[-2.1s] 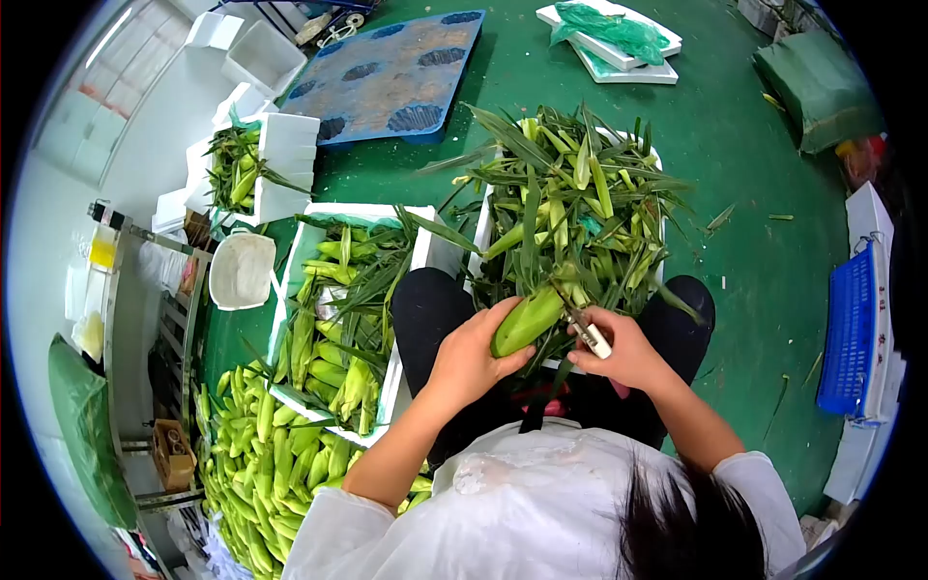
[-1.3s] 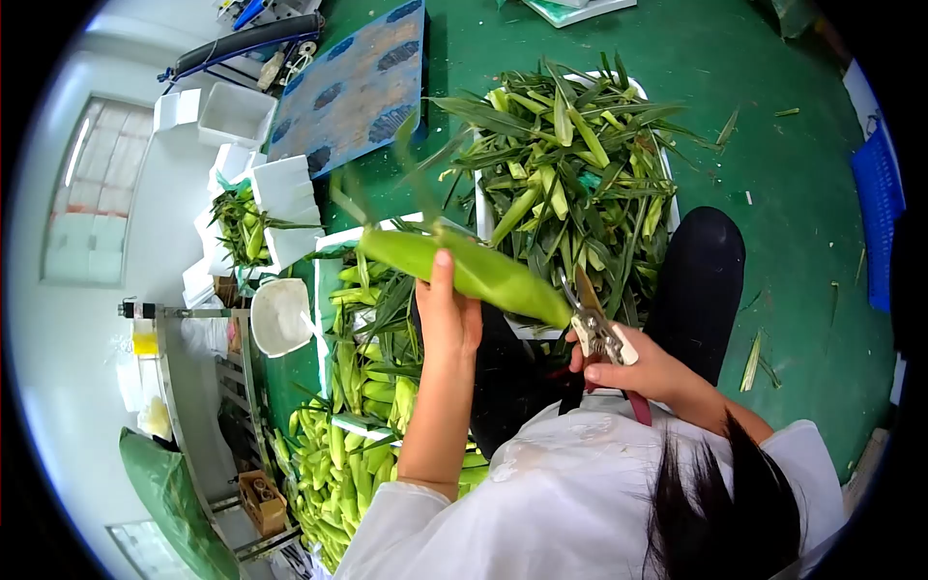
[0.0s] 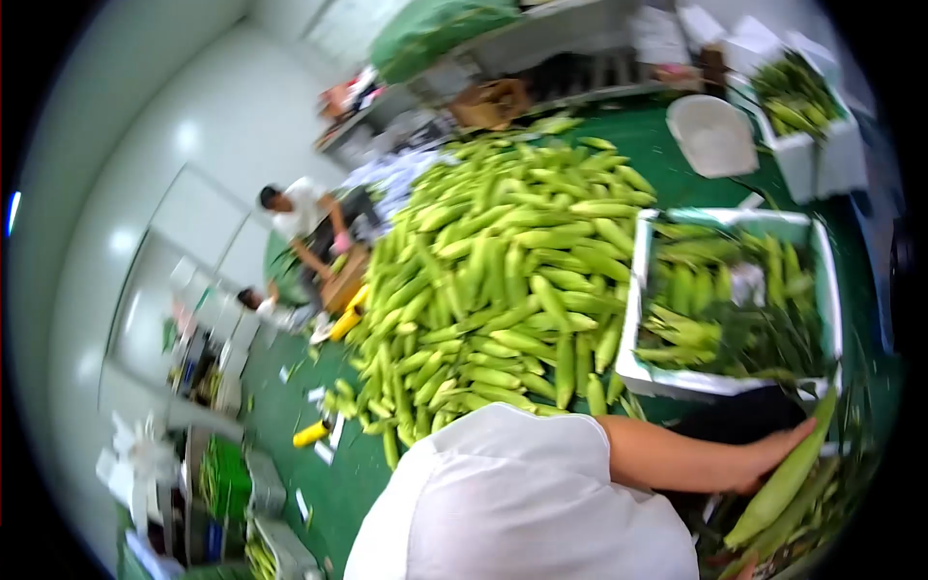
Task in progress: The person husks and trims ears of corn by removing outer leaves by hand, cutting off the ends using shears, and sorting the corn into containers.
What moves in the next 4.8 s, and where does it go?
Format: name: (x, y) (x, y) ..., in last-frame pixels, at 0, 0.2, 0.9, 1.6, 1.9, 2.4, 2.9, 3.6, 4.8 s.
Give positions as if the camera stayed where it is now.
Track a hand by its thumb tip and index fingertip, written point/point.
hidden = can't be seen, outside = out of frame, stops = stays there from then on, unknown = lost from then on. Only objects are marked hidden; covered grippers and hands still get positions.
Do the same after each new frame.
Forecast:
pruning shears with pink handles: outside outside (765, 563) hidden hidden hidden (760, 531) (713, 552) hidden
ear of corn in green husk: (783, 478) (766, 440) (744, 518) (766, 554) (755, 570) outside (720, 401) hidden hidden
left hand: (812, 418)/(814, 455) (791, 380)/(796, 432) (763, 511)/(759, 521) (741, 545)/(776, 551) (726, 578)/(760, 557) outside/(776, 550) (707, 418)/(728, 373) (711, 353)/(712, 327) unknown
right hand: (757, 542)/(756, 531) (763, 500)/(760, 489) (754, 579)/(761, 552) outside outside outside (752, 522)/(763, 508) (706, 560)/(710, 533) unknown

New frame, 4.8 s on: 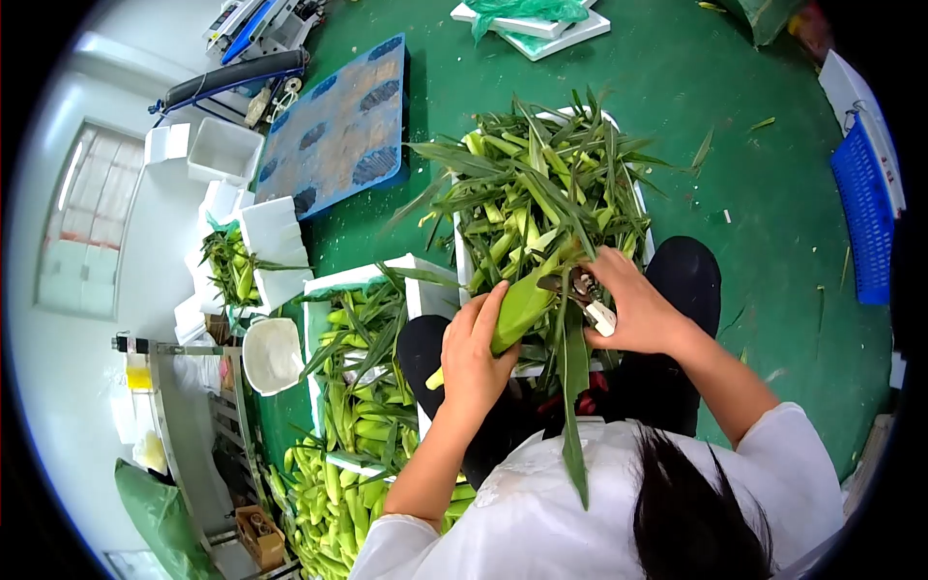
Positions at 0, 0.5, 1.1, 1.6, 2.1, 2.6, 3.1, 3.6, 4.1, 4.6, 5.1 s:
pruning shears with pink handles: (592, 304) (594, 329) (600, 364) (549, 348) (550, 316) (572, 339) (594, 348) (582, 301) (530, 324) (546, 325) (528, 326)
ear of corn in green husk: (515, 312) (482, 346) (485, 350) (456, 325) (476, 340) (488, 367) (505, 340) (449, 330) (454, 320) (469, 337) (484, 374)
left hand: (512, 338)/(500, 284) (487, 349)/(453, 312) (490, 353)/(461, 320) (474, 324)/(437, 304) (476, 334)/(470, 305) (480, 372)/(514, 349) (518, 357)/(504, 306) (431, 330)/(416, 302) (408, 334)/(430, 320) (492, 337)/(450, 309) (533, 390)/(509, 342)
right hand: (589, 328)/(581, 264) (584, 362)/(573, 345) (588, 404)/(585, 333) (538, 386)/(513, 367) (529, 348)/(532, 330) (574, 373)/(553, 316) (579, 386)/(568, 347) (564, 321)/(550, 294) (517, 337)/(525, 295) (515, 352)/(513, 334) (501, 363)/(500, 341)

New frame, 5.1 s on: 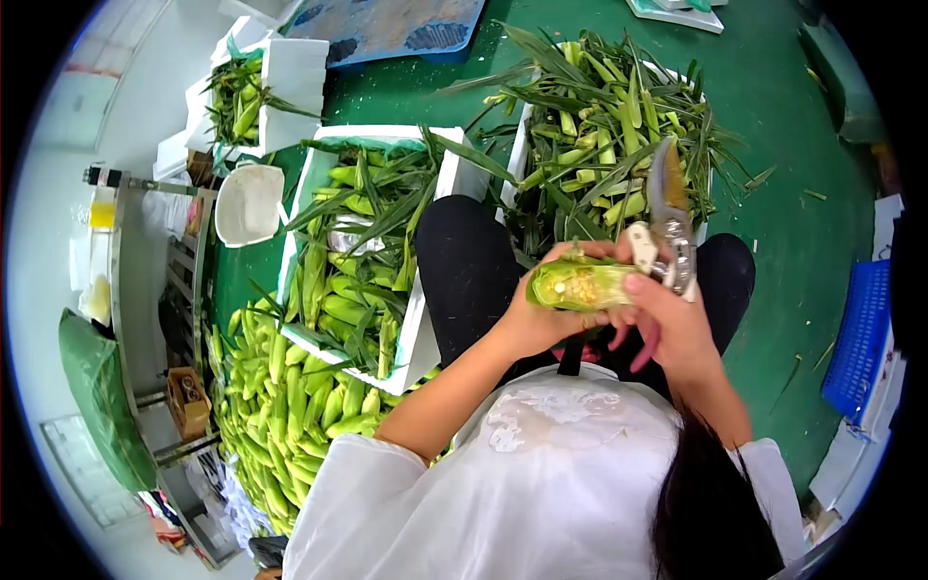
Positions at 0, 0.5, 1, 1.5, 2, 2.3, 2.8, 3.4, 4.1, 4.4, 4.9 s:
pruning shears with pink handles: (664, 249) (665, 259) (659, 252) (483, 348) (542, 333) (571, 325) (544, 288) (687, 270) (627, 271) (625, 255) (637, 302)
ear of corn in green husk: (571, 284) (576, 263) (571, 270) (339, 309) hidden hidden hidden hidden hidden hidden hidden
ear of corn in green husk: hidden hidden hidden hidden (302, 287) (317, 258) (392, 226) (559, 257) (574, 184) (581, 198) (543, 192)
left hand: (610, 322)/(602, 259) (585, 312)/(541, 231) (522, 237)/(532, 221) (325, 322)/(356, 302) (255, 331)/(260, 323) (324, 261)/(316, 270) (403, 280)/(375, 248) (553, 245)/(561, 250) (558, 171)/(539, 155) (536, 185)/(536, 180) (477, 162)/(503, 165)
right hand: (622, 279)/(616, 253) (617, 267)/(617, 244) (639, 253)/(625, 229) (465, 376)/(451, 338) (541, 355)/(539, 323) (572, 340)/(566, 314) (528, 327)/(535, 258) (672, 281)/(661, 275) (606, 282)/(607, 258) (599, 262)/(629, 230) (624, 327)/(622, 325)

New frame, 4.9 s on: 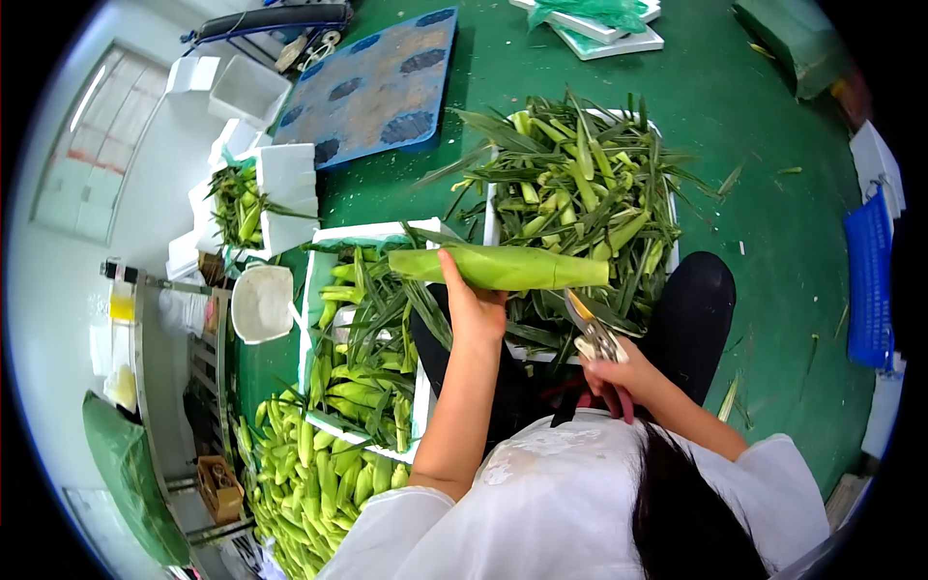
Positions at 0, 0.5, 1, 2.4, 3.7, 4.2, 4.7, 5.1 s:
pruning shears with pink handles: (599, 345) (612, 302) (566, 322) (529, 312) (547, 366) (594, 304) (657, 316) (619, 327)
ear of corn in green husk: (500, 268) (463, 307) (502, 328) (432, 385) hidden hidden hidden hidden
ear of corn in green husk: hidden hidden hidden hidden (358, 374) (519, 289) (544, 310) (542, 248)
left hand: (439, 255)/(467, 251) (425, 275)/(464, 258) (520, 353)/(510, 303) (430, 423)/(402, 387) (341, 363)/(363, 355) (520, 343)/(490, 287) (557, 326)/(545, 275) (538, 239)/(515, 226)
right hand: (590, 369)/(590, 368) (588, 337)/(580, 289) (547, 363)/(542, 329) (514, 327)/(508, 310) (539, 403)/(533, 358) (582, 341)/(586, 271) (641, 343)/(635, 322) (604, 345)/(597, 318)

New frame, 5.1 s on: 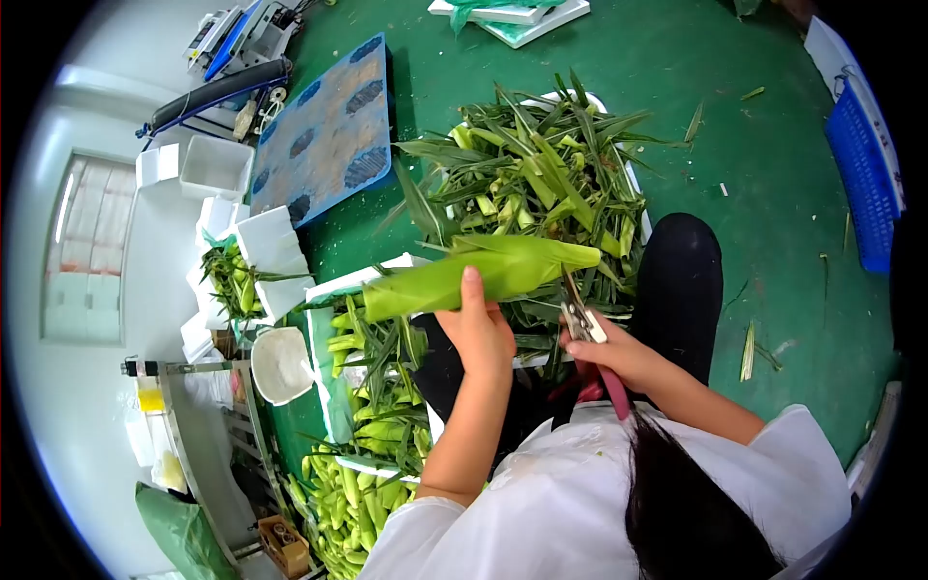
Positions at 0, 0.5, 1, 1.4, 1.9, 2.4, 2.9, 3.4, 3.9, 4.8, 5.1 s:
pruning shears with pink handles: (584, 326) (593, 305) (545, 343) (574, 379) (559, 368) (535, 382) (540, 374) (573, 284) (614, 301) (537, 314) (540, 334)
ear of corn in green husk: (478, 275) (446, 303) (469, 352) (487, 364) (389, 465) hidden hidden hidden hidden hidden hidden
ear of corn in green husk: hidden hidden hidden hidden hidden hidden (332, 393) (499, 263) (504, 254) (454, 299) (456, 299)
left hand: (468, 270)/(450, 260) (389, 300)/(432, 274) (477, 365)/(485, 330) (502, 402)/(452, 299) (355, 457)/(372, 431) (348, 459)/(356, 455) (333, 398)/(337, 391) (509, 303)/(475, 253) (532, 277)/(469, 212) (420, 318)/(431, 274) (390, 316)/(426, 281)
right hand: (568, 351)/(563, 321) (598, 324)/(577, 323) (544, 375)/(524, 351) (574, 420)/(553, 387) (557, 369)/(543, 363) (535, 377)/(526, 371) (539, 382)/(529, 368) (558, 321)/(559, 243) (608, 328)/(584, 312) (516, 331)/(515, 309) (524, 367)/(524, 336)

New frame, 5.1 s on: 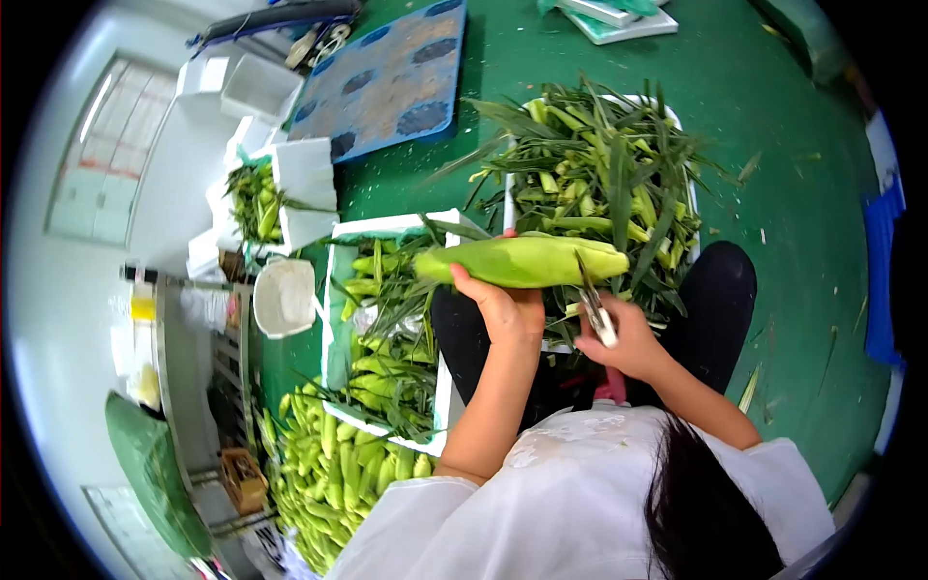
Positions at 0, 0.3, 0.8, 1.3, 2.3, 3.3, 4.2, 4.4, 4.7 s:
pruning shears with pink handles: (599, 318) (616, 362) (588, 302) (554, 365) (599, 360) (648, 298) (635, 286) (612, 312) (609, 305)
ear of corn in green husk: (522, 262) (477, 319) (404, 373) hidden hidden hidden hidden hidden hidden
ear of corn in green husk: hidden hidden hidden hidden (399, 296) (541, 285) (485, 291) (509, 289) (520, 311)
left hand: (450, 263)/(494, 237) (438, 277)/(496, 277) (376, 374)/(415, 354) (323, 407)/(335, 400) (409, 312)/(398, 300) (541, 316)/(544, 271) (452, 271)/(494, 261) (523, 301)/(501, 267) (533, 332)/(516, 289)
right hand: (577, 347)/(581, 316) (632, 407)/(590, 390) (584, 302)/(568, 301) (548, 369)/(544, 357) (583, 378)/(571, 359) (641, 328)/(640, 324) (620, 306)/(641, 265) (587, 344)/(596, 280) (593, 346)/(592, 270)

